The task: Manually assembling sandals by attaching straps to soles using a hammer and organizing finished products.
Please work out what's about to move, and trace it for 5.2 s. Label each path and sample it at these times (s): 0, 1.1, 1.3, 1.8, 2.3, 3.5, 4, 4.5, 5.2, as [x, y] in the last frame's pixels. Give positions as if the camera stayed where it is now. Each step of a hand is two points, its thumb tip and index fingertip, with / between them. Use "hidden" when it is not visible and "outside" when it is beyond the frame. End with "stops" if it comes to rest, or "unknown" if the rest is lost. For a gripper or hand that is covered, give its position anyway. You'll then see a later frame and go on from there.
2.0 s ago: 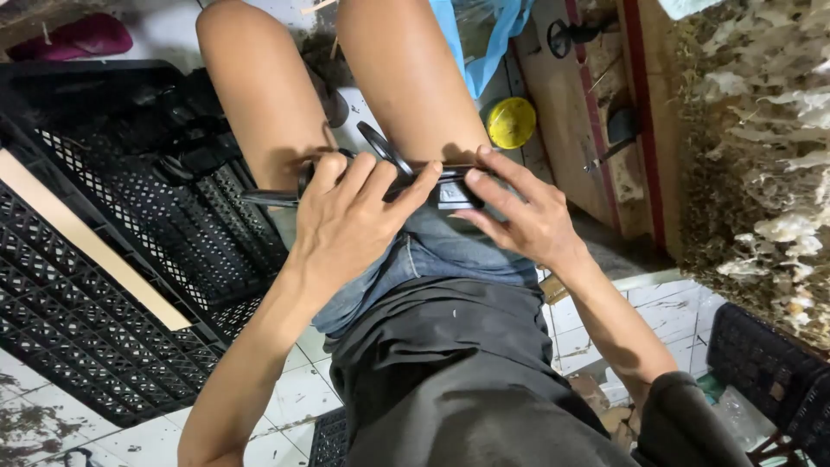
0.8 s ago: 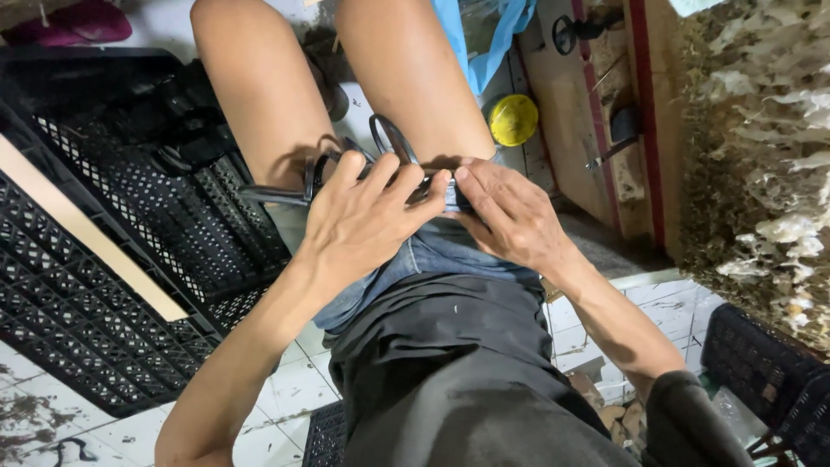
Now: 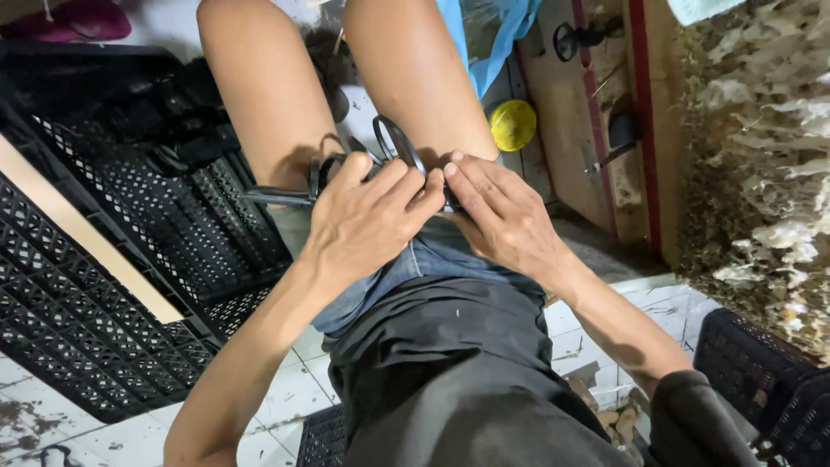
black strappy block-heel sandal: [376, 179] [375, 182] [377, 179] [377, 177] [483, 129] [516, 134] [465, 141] [442, 156] [390, 232]
left hand: [418, 187]/[435, 182] [411, 185]/[444, 190] [413, 189]/[441, 193] [415, 186]/[443, 185] [483, 295]/[406, 218] [476, 276]/[423, 208] [427, 247]/[430, 232] [401, 241]/[354, 232] [396, 260]/[392, 262]
right hand: [442, 200]/[440, 168] [434, 201]/[435, 182] [443, 209]/[444, 171] [433, 206]/[433, 186] [490, 241]/[481, 167] [481, 259]/[493, 200] [449, 280]/[474, 212] [464, 231]/[472, 239] [421, 260]/[440, 257]

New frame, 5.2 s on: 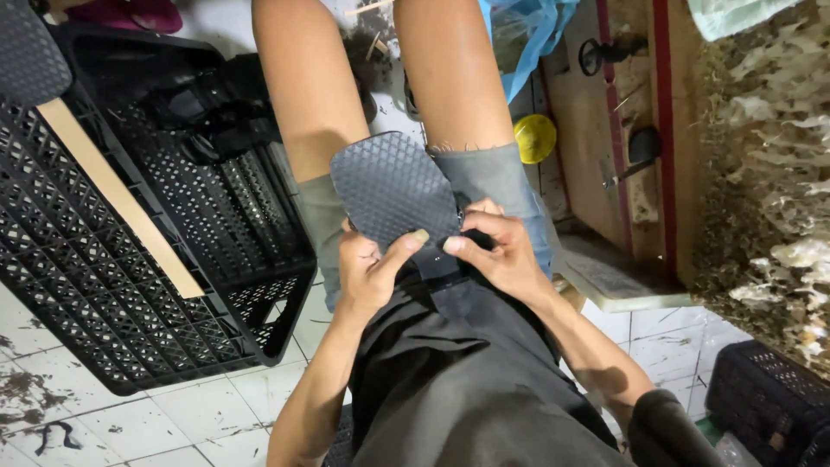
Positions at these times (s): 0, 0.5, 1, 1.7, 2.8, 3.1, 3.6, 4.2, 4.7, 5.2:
black strappy block-heel sandal: [415, 214] [427, 212] [444, 207] [467, 220] [391, 171] [395, 167] [397, 165] [404, 164] [408, 166] [414, 185]
rusty cobbler's hammer: hidden hidden hidden hidden hidden [500, 102] [509, 124] [515, 141] [513, 173] [534, 162]
left hand: [419, 241]/[415, 243] [438, 244]/[428, 236] [428, 225]/[418, 254] [455, 239]/[424, 223] [377, 131]/[374, 78] [391, 149]/[377, 75] [391, 166]/[380, 71] [406, 183]/[389, 71] [415, 183]/[391, 72] [415, 169]/[399, 83]
right hand: [443, 243]/[460, 243] [449, 251]/[480, 242] [461, 243]/[490, 162] [469, 195]/[495, 186] unknown

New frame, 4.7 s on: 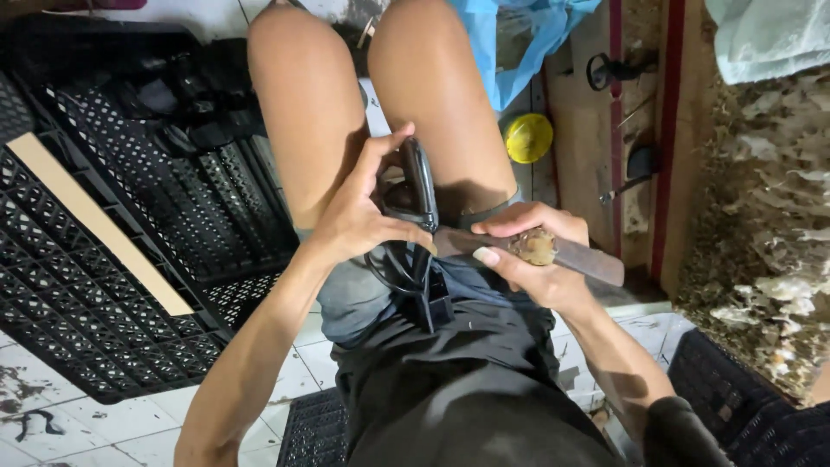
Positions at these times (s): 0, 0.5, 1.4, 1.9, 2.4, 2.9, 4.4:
black strappy block-heel sandal: [420, 227] [430, 257] [438, 366] [436, 371] [463, 386] [412, 244] [403, 234]
rusty cobbler's hammer: [532, 249] [557, 250] [637, 442] [597, 402] [614, 415] [500, 367] [526, 313]
left hand: [427, 245]/[403, 125] [431, 242]/[415, 148] [462, 412]/[451, 340] [454, 403]/[473, 359] [477, 422]/[484, 374] [457, 320]/[411, 246] [434, 321]/[425, 247]
right hand: [480, 249]/[487, 222] [512, 254]/[517, 227] [553, 447]/[564, 432] [529, 429]/[524, 400] outside/[546, 371] [467, 354]/[477, 340] [477, 331]/[479, 306]

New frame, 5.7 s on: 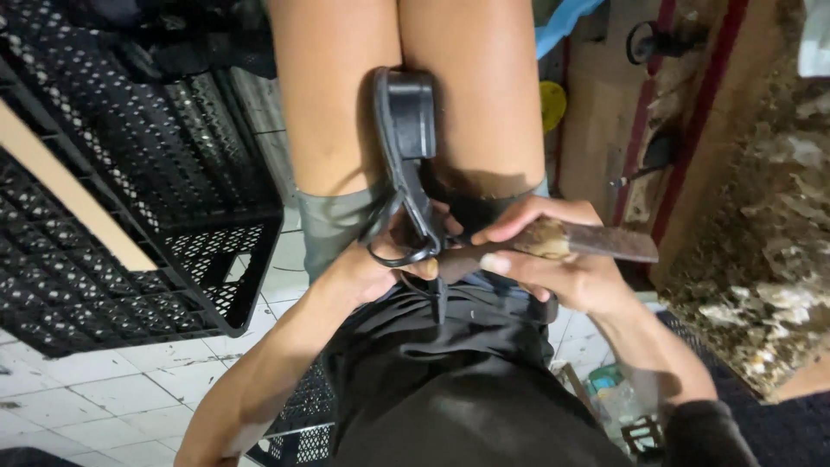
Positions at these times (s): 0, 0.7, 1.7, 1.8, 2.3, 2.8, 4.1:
black strappy block-heel sandal: [412, 195] [440, 218] [431, 233] [432, 231] [436, 235] [441, 226] [444, 229]
rusty cobbler's hammer: [550, 241] [522, 339] [557, 288] [554, 288] [571, 273] [555, 258] [575, 258]
left hand: [440, 281]/[444, 213] [407, 291]/[436, 218] [449, 306]/[437, 172] [452, 303]/[434, 161] [452, 297]/[411, 139] [462, 303]/[430, 141] [435, 256]/[426, 101]
right hand: [493, 266]/[491, 240] [464, 329]/[492, 322] [498, 302]/[504, 285] [494, 302]/[498, 286] [528, 280]/[521, 263] [498, 281]/[495, 260] [517, 264]/[522, 247]

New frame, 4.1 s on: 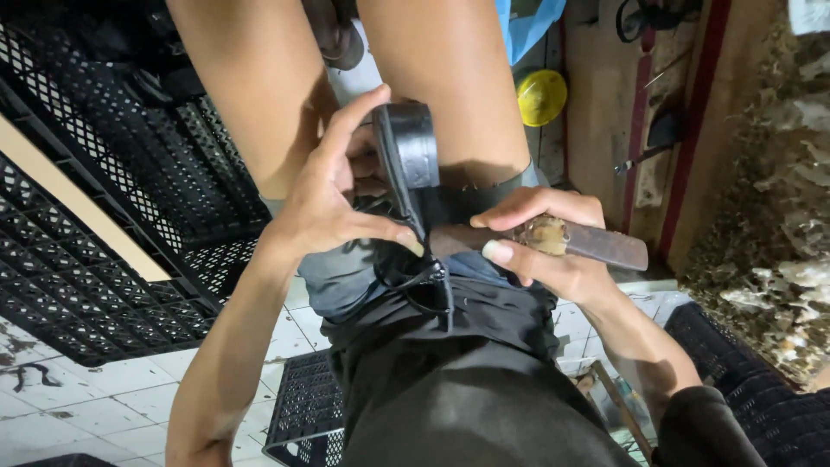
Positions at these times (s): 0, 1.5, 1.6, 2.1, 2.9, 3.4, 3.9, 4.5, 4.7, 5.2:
black strappy block-heel sandal: [415, 218] [409, 206] [406, 202] [398, 194] [399, 188] [409, 266] [439, 295] [447, 281] [414, 291] [407, 314]
rusty cobbler's hammer: [545, 237] [530, 209] [540, 211] [527, 202] [492, 64] [669, 369] [608, 460] [583, 448] [681, 392] [615, 322]
left hand: [408, 246]/[386, 94] [408, 228]/[401, 93] [405, 224]/[395, 84] [372, 109]/[396, 95] [364, 127]/[389, 95] [467, 312]/[439, 214] [489, 312]/[445, 247] [470, 296]/[464, 244] [451, 334]/[444, 241] [392, 178]/[415, 206]
right hand: [488, 248]/[492, 230] [463, 222]/[467, 202] [476, 231]/[482, 205] [462, 184]/[465, 173] [403, 95]/[408, 72] [543, 379]/[536, 321] [485, 462]/[488, 413] [492, 445]/[491, 405] [548, 409]/[538, 338] [502, 294]/[514, 278]

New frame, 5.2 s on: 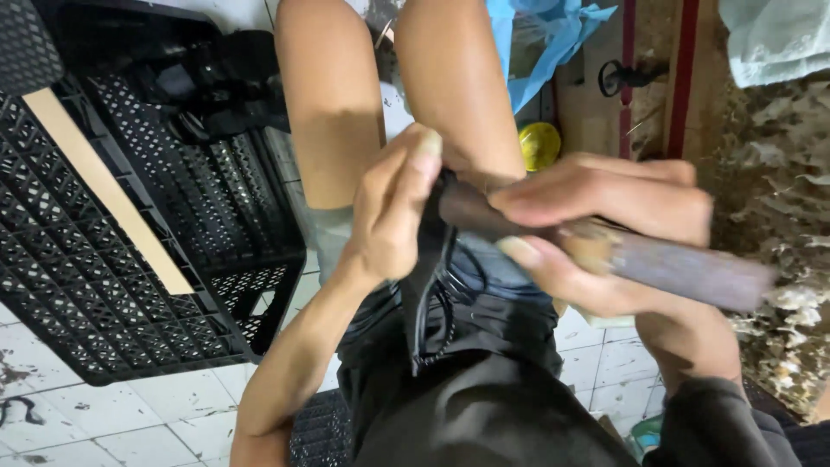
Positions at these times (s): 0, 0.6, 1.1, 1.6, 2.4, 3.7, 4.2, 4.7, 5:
black strappy block-heel sandal: [431, 266] [418, 217] [420, 225] [420, 230] [413, 221] [335, 178] [378, 162] [428, 161] [423, 158]
rusty cobbler's hammer: [594, 246] [518, 190] [502, 231] [523, 246] [503, 260] [499, 238] [572, 218] [533, 217] [521, 217]
left hand: [425, 150]/[438, 183] [397, 97]/[431, 120] [404, 113]/[426, 114] [429, 219]/[417, 121] [426, 218]/[416, 122] [403, 300]/[343, 182] [407, 204]/[403, 184] [438, 210]/[438, 197] [435, 214]/[438, 189]
right hand: [509, 234]/[517, 220] [471, 188]/[470, 171] [461, 222]/[459, 208] [489, 240]/[485, 219] [481, 244]/[480, 239] [450, 240]/[473, 204] [512, 232]/[515, 193] [485, 218]/[483, 202] [475, 215]/[468, 203]

